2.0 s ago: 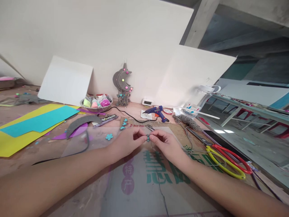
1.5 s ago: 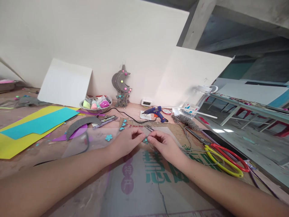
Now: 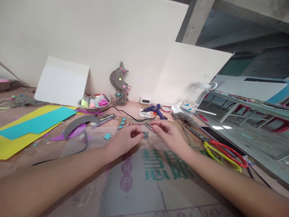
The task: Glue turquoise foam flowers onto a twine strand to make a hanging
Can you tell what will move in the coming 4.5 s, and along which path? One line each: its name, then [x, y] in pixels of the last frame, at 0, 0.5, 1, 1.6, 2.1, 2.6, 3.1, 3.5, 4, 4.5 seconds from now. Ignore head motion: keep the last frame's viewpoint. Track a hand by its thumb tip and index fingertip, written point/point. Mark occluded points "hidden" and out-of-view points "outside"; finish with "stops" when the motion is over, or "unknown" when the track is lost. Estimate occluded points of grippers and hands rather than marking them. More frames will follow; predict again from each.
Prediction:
turquoise foam flower on twine: [146, 135] [145, 134] [143, 128] [142, 128] [142, 128] [144, 131] [145, 132] [145, 133] [145, 134] [143, 130]
small pink thread snips: [149, 127] [151, 128] [160, 120] [154, 130] [153, 131] [152, 130] [152, 130] [152, 131] [153, 131] [154, 122]
left hand: [142, 135]/[141, 138] [143, 133]/[140, 135] [142, 129]/[140, 131] [140, 127]/[139, 132] [140, 127]/[139, 131] [141, 132]/[140, 136] [142, 132]/[141, 137] [143, 132]/[141, 137] [143, 134]/[141, 137] [142, 131]/[140, 134]
right hand: [154, 125]/[151, 127] [155, 131]/[151, 130] [161, 122]/[158, 120] [155, 133]/[154, 128] [154, 134]/[153, 128] [154, 134]/[152, 127] [154, 134]/[151, 127] [154, 135]/[151, 128] [154, 135]/[151, 129] [158, 127]/[154, 119]

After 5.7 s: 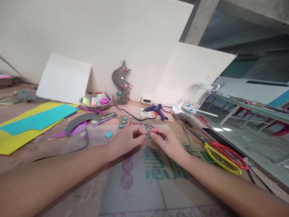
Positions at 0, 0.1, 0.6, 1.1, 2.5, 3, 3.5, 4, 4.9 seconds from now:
turquoise foam flower on twine: [148, 137] [147, 138] [147, 135] [147, 137] [144, 136] [148, 130] [146, 131] [147, 133] [148, 132]
small pink thread snips: [150, 127] [150, 127] [150, 127] [150, 127] [150, 127] [150, 127] [150, 127] [158, 127] [162, 135]
left hand: [144, 137]/[144, 140] [144, 137]/[144, 141] [144, 136]/[144, 139] [146, 134]/[147, 137] [144, 130]/[143, 134] [141, 132]/[145, 125] [145, 133]/[141, 136] [145, 135]/[143, 136] [146, 133]/[144, 137]
right hand: [151, 133]/[149, 136] [150, 134]/[149, 138] [152, 132]/[149, 133] [149, 135]/[151, 139] [148, 136]/[149, 141] [153, 130]/[153, 134] [160, 123]/[158, 122] [162, 131]/[159, 132] [152, 132]/[149, 132]

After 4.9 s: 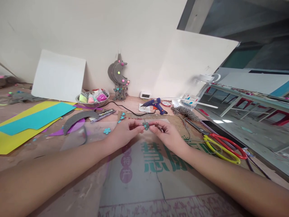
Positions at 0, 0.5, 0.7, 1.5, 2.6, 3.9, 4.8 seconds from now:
small pink thread snips: [159, 128] [159, 131] [158, 131] [159, 130] [159, 130] [150, 127] [152, 127]
left hand: [144, 127]/[142, 132] [145, 127]/[144, 127] [143, 126]/[142, 132] [143, 128]/[143, 134] [144, 126]/[142, 132] [138, 130]/[138, 132] [140, 131]/[139, 133]
right hand: [150, 127]/[147, 126] [148, 130]/[148, 133] [147, 130]/[147, 133] [148, 128]/[149, 132] [148, 127]/[149, 132] [153, 130]/[150, 124] [153, 129]/[149, 126]

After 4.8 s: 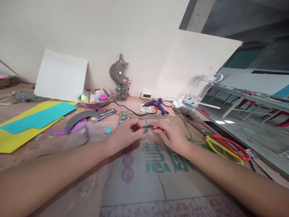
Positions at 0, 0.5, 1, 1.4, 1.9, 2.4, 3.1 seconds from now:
small pink thread snips: [154, 127] [154, 127] [154, 127] [154, 126] [153, 126] [155, 122] [150, 122]
right hand: [155, 130]/[151, 126] [155, 130]/[151, 125] [155, 129]/[151, 125] [155, 129]/[151, 123] [155, 129]/[151, 125] [157, 126]/[153, 119] [151, 127]/[150, 131]

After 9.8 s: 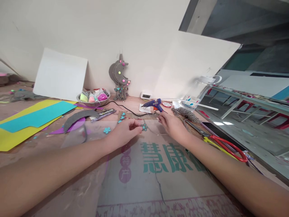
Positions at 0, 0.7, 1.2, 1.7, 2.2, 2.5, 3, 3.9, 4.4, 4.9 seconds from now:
small pink thread snips: [159, 119] [151, 126] [150, 126] [150, 125] [150, 126] [150, 126] [149, 126] [150, 125] [154, 119] [153, 119]
left hand: [142, 128]/[139, 131] [141, 127]/[139, 130] [141, 129]/[139, 131] [141, 128]/[139, 131] [140, 128]/[139, 131] [140, 128]/[139, 132] [141, 129]/[139, 132] [140, 129]/[139, 132] [141, 128]/[139, 131] [142, 130]/[144, 127]
right hand: [161, 117]/[158, 119] [152, 129]/[150, 123] [151, 129]/[150, 124] [151, 129]/[150, 124] [151, 129]/[150, 123] [151, 129]/[149, 124] [151, 129]/[149, 124] [151, 129]/[149, 125] [157, 119]/[154, 113] [149, 127]/[148, 131]

